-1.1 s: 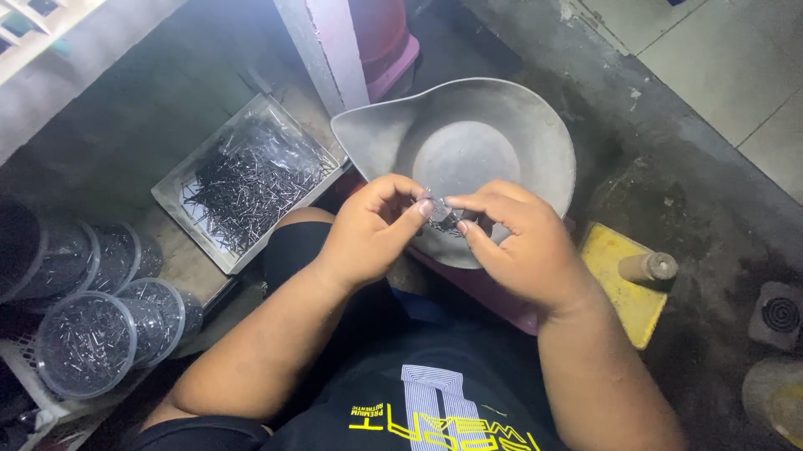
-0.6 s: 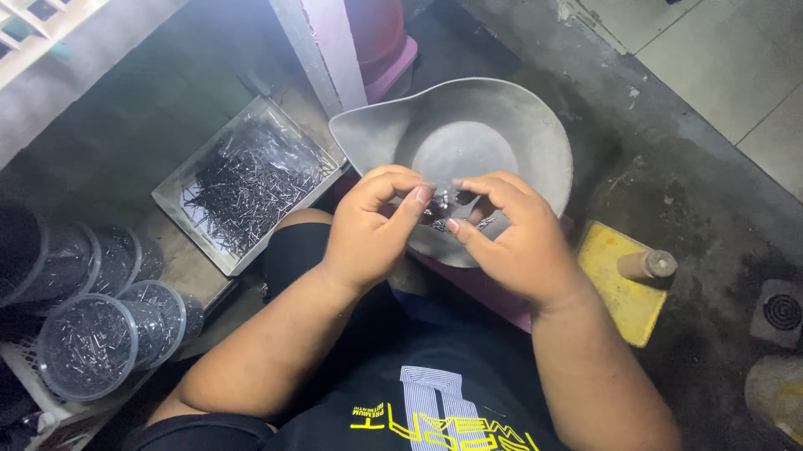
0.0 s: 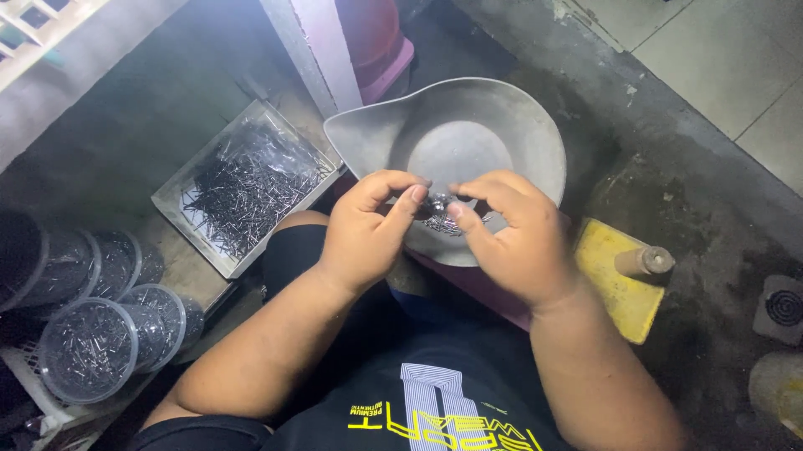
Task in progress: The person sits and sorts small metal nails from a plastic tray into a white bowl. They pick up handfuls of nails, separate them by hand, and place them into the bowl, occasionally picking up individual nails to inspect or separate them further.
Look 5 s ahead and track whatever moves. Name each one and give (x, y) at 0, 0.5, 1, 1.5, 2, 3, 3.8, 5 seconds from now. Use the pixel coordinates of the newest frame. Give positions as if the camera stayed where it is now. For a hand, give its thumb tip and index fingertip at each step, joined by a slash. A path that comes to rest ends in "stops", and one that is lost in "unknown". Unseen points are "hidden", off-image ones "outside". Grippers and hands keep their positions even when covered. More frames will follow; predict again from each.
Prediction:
small bunch of metal nails: (435, 203) (447, 206) (448, 211) (449, 209) (444, 202) (443, 201) (425, 195) (406, 185)
left hand: (419, 189)/(426, 189) (440, 221)/(439, 195) (438, 214)/(436, 206) (436, 207)/(435, 203) (430, 196)/(434, 188) (439, 211)/(438, 198) (424, 206)/(425, 189) (408, 194)/(417, 175)
right hand: (453, 203)/(453, 190) (466, 193)/(462, 192) (463, 219)/(458, 198) (465, 219)/(450, 200) (456, 202)/(454, 195) (450, 215)/(450, 198) (445, 221)/(441, 187) (465, 225)/(477, 235)

